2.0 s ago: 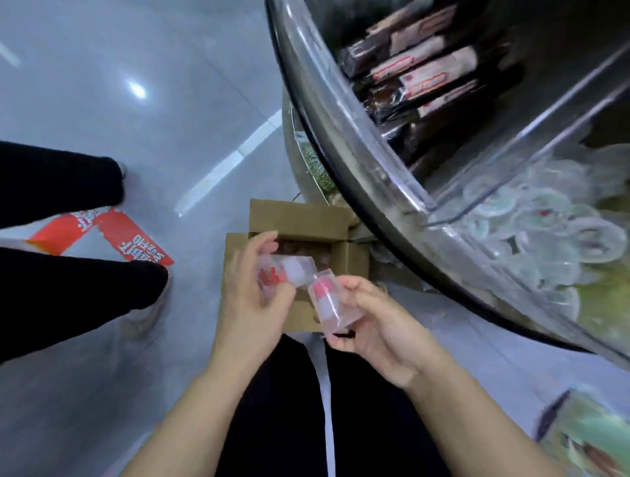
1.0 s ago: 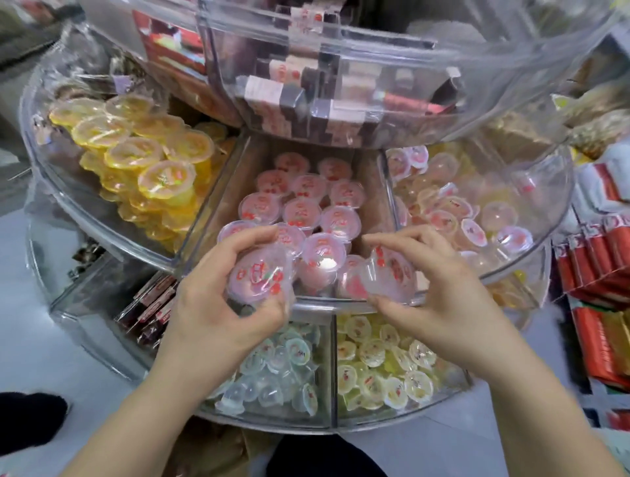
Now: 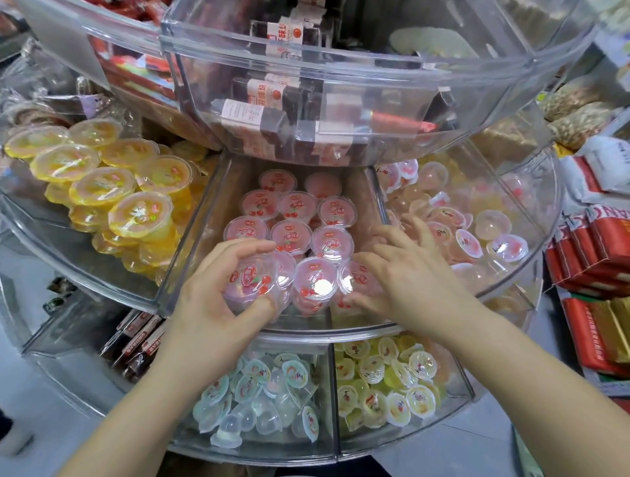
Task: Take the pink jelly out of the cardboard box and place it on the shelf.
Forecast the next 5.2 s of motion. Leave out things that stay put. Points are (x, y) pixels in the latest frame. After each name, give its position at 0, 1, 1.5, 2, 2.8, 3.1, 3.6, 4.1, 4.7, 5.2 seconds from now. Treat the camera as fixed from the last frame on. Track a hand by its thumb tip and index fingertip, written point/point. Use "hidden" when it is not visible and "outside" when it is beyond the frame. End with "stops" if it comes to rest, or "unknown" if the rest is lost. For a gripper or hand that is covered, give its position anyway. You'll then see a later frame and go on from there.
pink jelly cup: (251, 280) (228, 241) (241, 214) (241, 207) stops
pink jelly cup: hidden hidden hidden hidden hidden hidden hidden (209, 454) outside outside
left hand: (272, 295)/(287, 247) (255, 260)/(245, 195) (242, 245)/(239, 189) (208, 242)/(236, 187) (181, 268)/(178, 222) (36, 443)/(17, 433) outside (197, 454)/(195, 436) outside outside
right hand: (346, 299)/(363, 267) (294, 282)/(283, 233) (246, 241)/(237, 199) (237, 235)/(241, 197) (228, 238)/(262, 195) outside outside (218, 445)/(210, 438) outside outside

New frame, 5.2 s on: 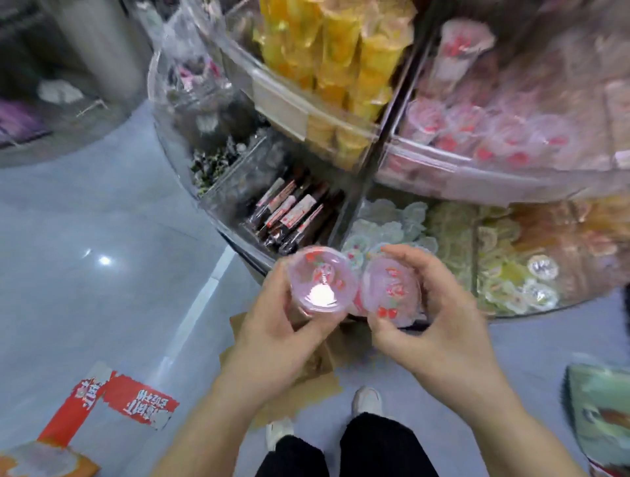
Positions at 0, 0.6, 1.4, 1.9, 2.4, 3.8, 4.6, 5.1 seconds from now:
pink jelly cup: (322, 281) (561, 60) (494, 71) (497, 65) stops
pink jelly cup: (388, 291) (627, 75) (553, 66) (556, 61) stops
pink jelly cup: hidden hidden hidden hidden hidden (267, 370) (289, 252) (503, 108)
pink jelly cup: hidden hidden hidden hidden hidden (295, 357) (347, 256) (598, 105)
left hand: (346, 311)/(334, 258) (595, 94)/(582, 31) (482, 98)/(505, 34) (487, 93)/(506, 27) (430, 103)/(441, 74) (270, 363)/(268, 361) (311, 273)/(292, 223) (532, 141)/(529, 73)
right hand: (365, 324)/(369, 259) (584, 100)/(604, 34) (544, 88)/(543, 22) (542, 88)/(548, 13) (537, 68)/(545, 46) (296, 362)/(294, 349) (334, 287)/(335, 212) (559, 143)/(590, 65)

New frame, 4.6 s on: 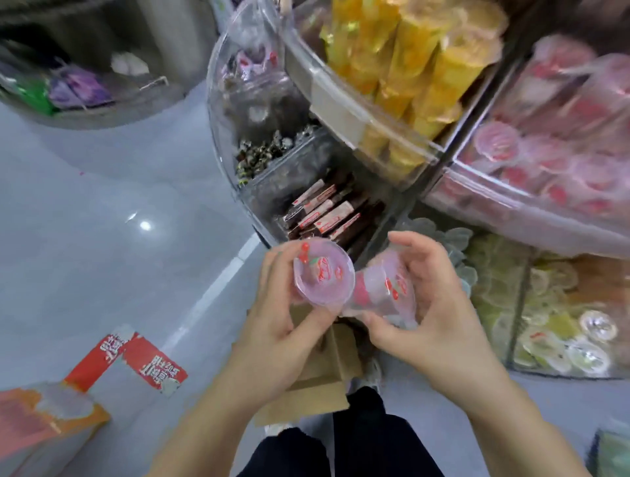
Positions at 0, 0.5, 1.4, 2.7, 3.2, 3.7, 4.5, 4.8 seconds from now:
pink jelly cup: (323, 273) (618, 152) (537, 104) hidden hidden hidden hidden (531, 92)
pink jelly cup: (384, 288) outside (590, 125) hidden hidden hidden hidden (590, 118)
pink jelly cup: (263, 348) (263, 348) (263, 348) (263, 348) (263, 348) (274, 345) (245, 363) (333, 293)
pink jelly cup: hidden hidden hidden hidden (309, 343) (309, 349) (288, 371) (416, 329)
left hand: (342, 299)/(331, 245) outside (549, 140)/(534, 77) (269, 318)/(272, 306) (278, 356)/(269, 363) (277, 347)/(268, 354) (269, 379)/(245, 347) (363, 322)/(347, 281)
right hand: (363, 318)/(379, 238) outside (562, 151)/(611, 114) (298, 365)/(294, 348) (310, 356)/(311, 345) (305, 344)/(302, 347) (297, 404)/(272, 342) (434, 346)/(371, 321)

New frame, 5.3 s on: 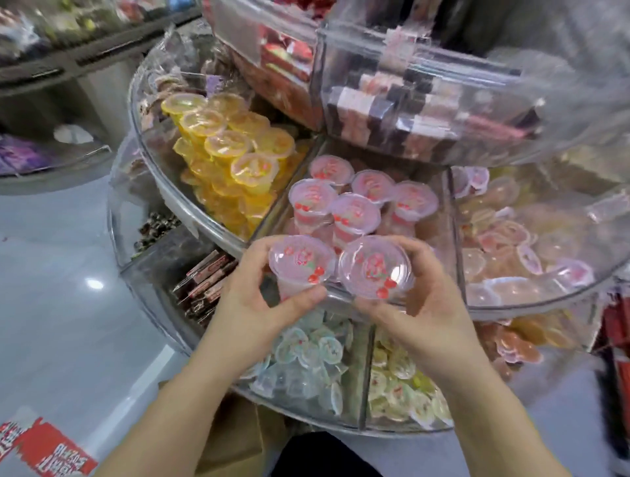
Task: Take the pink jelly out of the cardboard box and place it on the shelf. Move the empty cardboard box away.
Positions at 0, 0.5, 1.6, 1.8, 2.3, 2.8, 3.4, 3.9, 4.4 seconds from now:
pink jelly cup: (301, 264) (408, 215) (404, 226) (407, 224) hidden hidden hidden hidden hidden
pink jelly cup: (374, 269) (461, 233) (450, 234) (457, 228) hidden hidden hidden hidden hidden
open brown cardboard box: (236, 433) (236, 433) (236, 433) (236, 433) (236, 433) (211, 433) (107, 461) outside outside
left hand: (324, 289)/(309, 243) (409, 243)/(421, 186) (393, 251)/(397, 212) (378, 232)/(377, 203) (123, 392)/(125, 382) (159, 462)/(147, 451) outside outside outside
right hand: (354, 301)/(369, 245) (429, 249)/(464, 204) (420, 263)/(462, 208) (432, 247)/(474, 197) (164, 424)/(155, 409) (253, 433)/(264, 422) (167, 424)/(163, 405) (48, 296)/(49, 291) (42, 177)/(41, 171)

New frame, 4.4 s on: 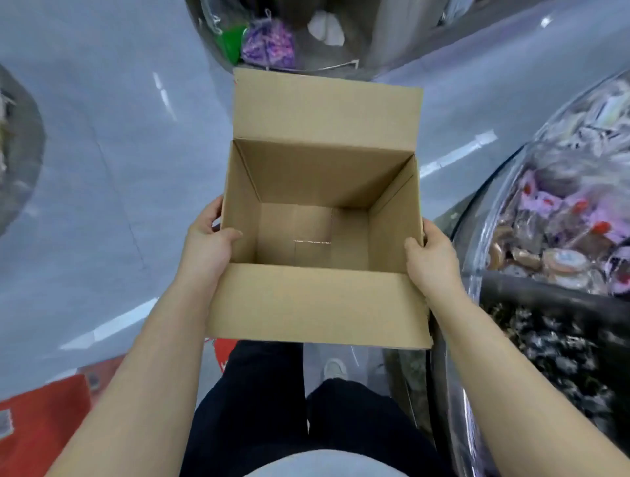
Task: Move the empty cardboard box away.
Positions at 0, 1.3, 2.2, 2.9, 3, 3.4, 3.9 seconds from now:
open brown cardboard box: (323, 214) outside outside outside outside outside outside
left hand: (237, 235)/(237, 191) outside outside outside outside outside outside
right hand: (411, 238)/(404, 215) outside outside outside outside outside outside

